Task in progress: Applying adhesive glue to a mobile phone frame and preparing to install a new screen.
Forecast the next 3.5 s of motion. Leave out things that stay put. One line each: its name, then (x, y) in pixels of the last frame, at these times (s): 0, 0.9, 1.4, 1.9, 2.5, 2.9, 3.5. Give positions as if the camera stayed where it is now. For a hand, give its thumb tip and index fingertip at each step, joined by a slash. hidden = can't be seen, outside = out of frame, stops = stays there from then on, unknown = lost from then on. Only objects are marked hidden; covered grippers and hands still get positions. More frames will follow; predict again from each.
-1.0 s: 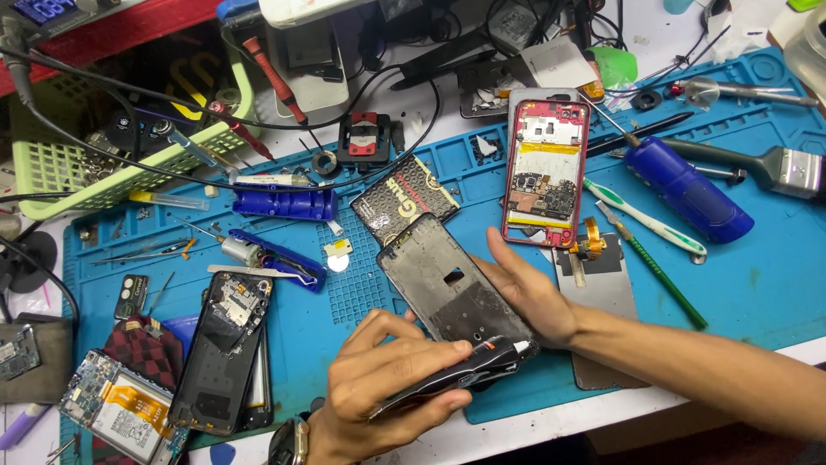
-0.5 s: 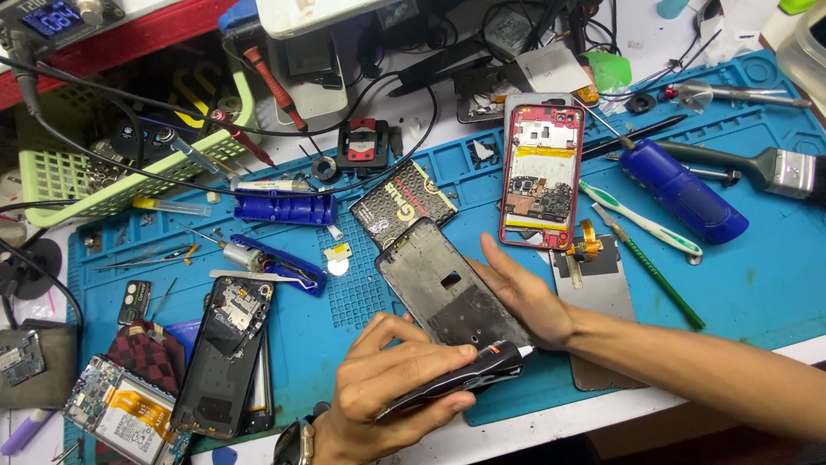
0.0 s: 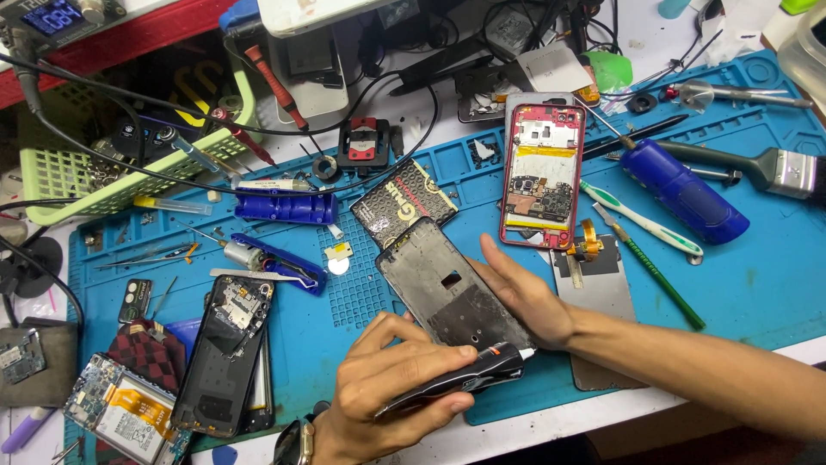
black glue tube with white nozzle: (454, 378) (446, 366) (444, 364) (445, 365) (436, 359) (431, 353) (419, 343)
left hand: (471, 392)/(468, 349) (457, 373)/(453, 336) (457, 371)/(453, 333) (455, 369)/(451, 335) (452, 365)/(445, 329) (444, 359)/(437, 323) (432, 348)/(424, 316)

